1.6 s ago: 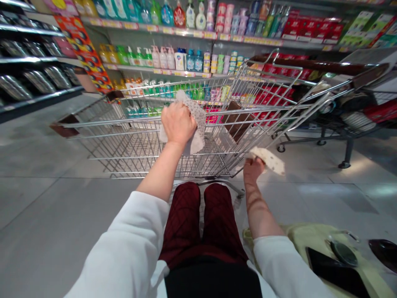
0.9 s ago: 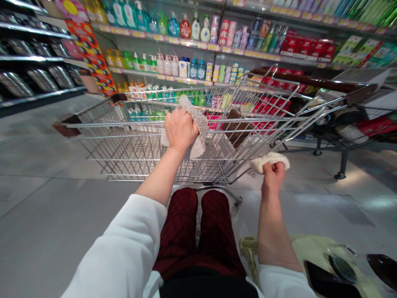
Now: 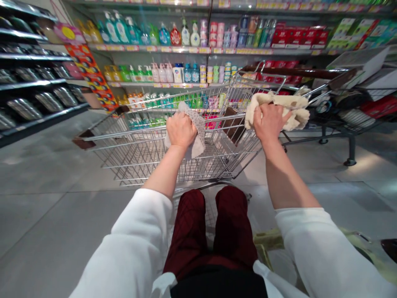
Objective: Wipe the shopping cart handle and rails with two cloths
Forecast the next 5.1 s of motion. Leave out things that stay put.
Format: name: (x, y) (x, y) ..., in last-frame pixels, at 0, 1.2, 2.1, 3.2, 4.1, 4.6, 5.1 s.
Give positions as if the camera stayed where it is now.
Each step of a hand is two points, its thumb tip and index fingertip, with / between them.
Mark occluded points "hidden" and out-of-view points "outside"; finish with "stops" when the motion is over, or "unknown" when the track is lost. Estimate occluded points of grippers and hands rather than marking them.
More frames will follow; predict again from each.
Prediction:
gray dotted cloth: (195, 131) (184, 119) (189, 117) (212, 139) (217, 157) (225, 148) (215, 158)
cream cloth: (280, 108) (253, 99) (257, 97) (246, 142) (230, 153) (239, 140) (229, 151)
silver wire shopping cart: (198, 141) (189, 130) (187, 136) (196, 129) stops
left hand: (192, 120)/(191, 122) (180, 107)/(178, 112) (188, 108)/(187, 111) (217, 141)/(217, 140) (224, 159)/(226, 161) (231, 152)/(234, 151) (227, 162)/(227, 162)
right hand: (256, 109)/(257, 113) (231, 102)/(232, 105) (237, 100)/(238, 102) (246, 141)/(246, 142) (227, 156)/(224, 155) (233, 146)/(233, 141) (226, 154)/(224, 153)

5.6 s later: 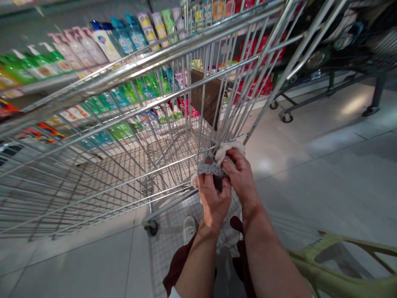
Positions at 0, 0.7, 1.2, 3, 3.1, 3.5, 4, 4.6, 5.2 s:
gray dotted cloth: (208, 169) (203, 170) hidden hidden hidden (186, 169) (185, 180) (187, 166) (178, 185)
cream cloth: (228, 150) (225, 158) (221, 162) (208, 171) (207, 169) (206, 161) (202, 173) (207, 159) (190, 181)
left hand: (223, 179)/(214, 161) (219, 182)/(207, 166) unknown
right hand: (223, 160)/(220, 152) (217, 165)/(212, 159) (215, 167)/(213, 164) (202, 181)/(199, 174) (202, 180)/(199, 174) (197, 176)/(195, 161) (194, 184)/(189, 174) (195, 177)/(193, 161) (193, 190)/(190, 186)

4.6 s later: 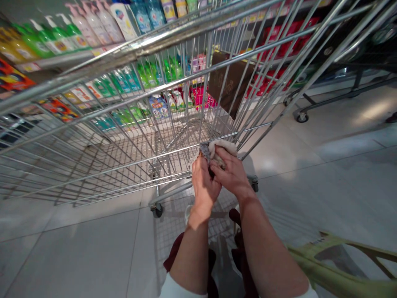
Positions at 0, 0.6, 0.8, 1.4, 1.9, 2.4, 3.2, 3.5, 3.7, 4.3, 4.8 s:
gray dotted cloth: (203, 152) (191, 170) (189, 159) (187, 173) (184, 160) (183, 173) (176, 171) (175, 171) (169, 168) stops
cream cloth: (223, 147) (203, 168) (209, 154) (200, 167) (199, 156) (194, 169) (187, 170) (187, 170) (185, 164) (183, 170) (185, 170)
left hand: (215, 166)/(209, 152) (208, 180)/(205, 168) (205, 173)/(199, 161) (199, 177)/(200, 175) (197, 177)/(190, 161) (194, 180)/(195, 179) (186, 178)/(184, 169) (185, 179)/(183, 169) (177, 178)/(173, 168) (180, 180)/(178, 170) (182, 180)/(180, 171)
right hand: (211, 163)/(208, 148) (206, 177)/(202, 173) (201, 165)/(200, 154) (201, 178)/(198, 172) (191, 164)/(191, 157) (196, 180)/(193, 173) (190, 176)/(187, 167) (189, 176)/(184, 170) (179, 173)/(177, 164) (186, 179)/(178, 173) (188, 181)/(180, 177)

